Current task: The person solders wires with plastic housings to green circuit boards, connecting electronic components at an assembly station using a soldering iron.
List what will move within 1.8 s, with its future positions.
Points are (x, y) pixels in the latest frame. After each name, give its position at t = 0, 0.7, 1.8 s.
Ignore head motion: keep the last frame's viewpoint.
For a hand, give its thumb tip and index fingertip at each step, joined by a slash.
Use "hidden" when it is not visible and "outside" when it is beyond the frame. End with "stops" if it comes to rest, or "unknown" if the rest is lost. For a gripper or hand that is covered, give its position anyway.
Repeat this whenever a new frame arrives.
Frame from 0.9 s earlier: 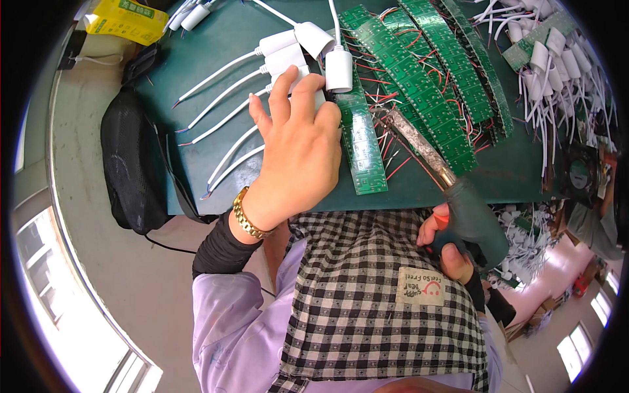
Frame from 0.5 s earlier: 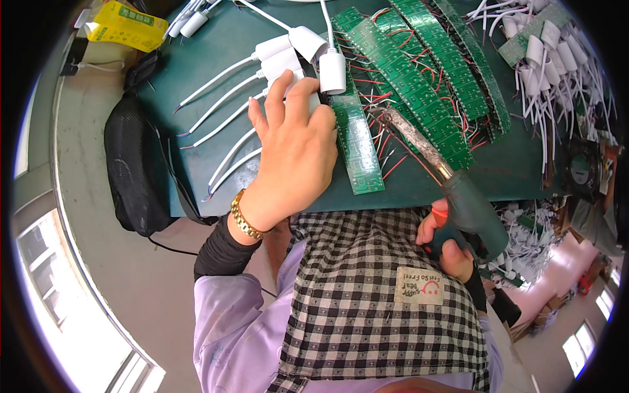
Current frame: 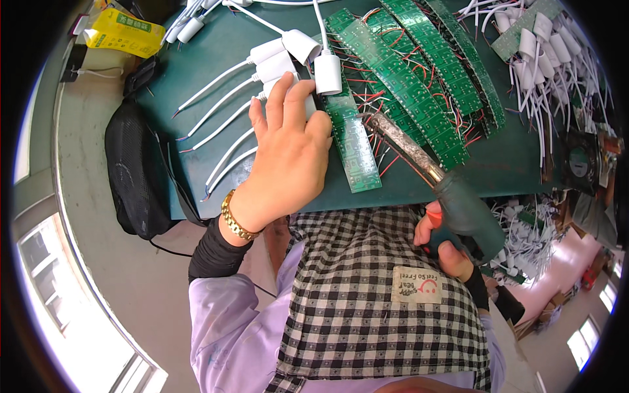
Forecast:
soldering gun with dark green handle: (451, 191) (434, 196) (463, 192)
right hand: (443, 251)/(428, 203) (424, 245)/(417, 235) (447, 248)/(439, 198)

